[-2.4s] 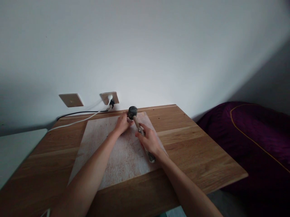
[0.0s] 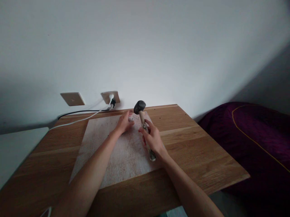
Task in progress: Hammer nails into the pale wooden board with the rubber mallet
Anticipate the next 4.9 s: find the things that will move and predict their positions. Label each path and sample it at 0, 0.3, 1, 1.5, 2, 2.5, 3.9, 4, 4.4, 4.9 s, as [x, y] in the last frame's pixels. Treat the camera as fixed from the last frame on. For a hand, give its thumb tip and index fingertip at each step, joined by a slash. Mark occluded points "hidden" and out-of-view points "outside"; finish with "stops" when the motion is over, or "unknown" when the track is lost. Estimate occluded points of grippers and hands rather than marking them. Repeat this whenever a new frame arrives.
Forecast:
left hand: [132, 122]/[133, 113] [136, 121]/[134, 112] [119, 131]/[126, 130] [125, 118]/[127, 118] [127, 119]/[126, 120] [127, 120]/[126, 121] [126, 117]/[126, 118] [126, 118]/[126, 119] [126, 120]/[126, 121] [127, 121]/[128, 120]

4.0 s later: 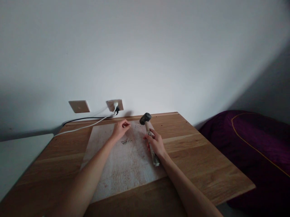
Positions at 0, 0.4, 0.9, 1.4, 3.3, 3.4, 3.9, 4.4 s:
rubber mallet with wooden handle: [149, 132] [149, 133] [148, 131] [138, 132] [140, 131] [140, 131] [142, 131] [139, 134]
left hand: [130, 125]/[129, 126] [129, 127]/[130, 128] [130, 128]/[131, 127] [131, 129]/[130, 120] unknown
right hand: [146, 135]/[147, 129] [145, 135]/[147, 129] [145, 134]/[146, 128] [136, 137]/[135, 129] [137, 136]/[138, 128] [137, 137]/[137, 128] [140, 135]/[140, 128] [138, 138]/[137, 130]

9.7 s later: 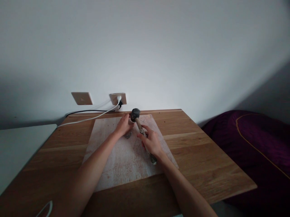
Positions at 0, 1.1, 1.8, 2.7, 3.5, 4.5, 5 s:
left hand: [134, 123]/[133, 115] [129, 118]/[130, 112] [120, 139]/[126, 139] [124, 126]/[127, 124] [125, 123]/[127, 123] [127, 123]/[128, 123] [126, 125]/[128, 118]
right hand: [139, 134]/[139, 126] [139, 132]/[141, 124] [140, 132]/[142, 125] [139, 131]/[142, 125] [139, 130]/[142, 126] [138, 130]/[142, 126] [133, 130]/[136, 125]

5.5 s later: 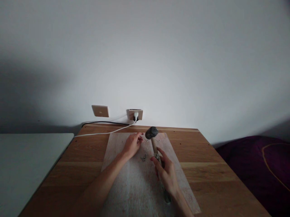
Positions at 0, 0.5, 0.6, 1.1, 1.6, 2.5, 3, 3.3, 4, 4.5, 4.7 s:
left hand: [141, 141]/[144, 136] [143, 142]/[143, 133] [143, 141]/[144, 134] [142, 142]/[145, 134] [141, 141]/[144, 135] [140, 141]/[144, 134] [142, 142]/[143, 134] [141, 140]/[144, 135] [143, 142]/[144, 140] [141, 157]/[145, 161] [141, 157]/[144, 160]

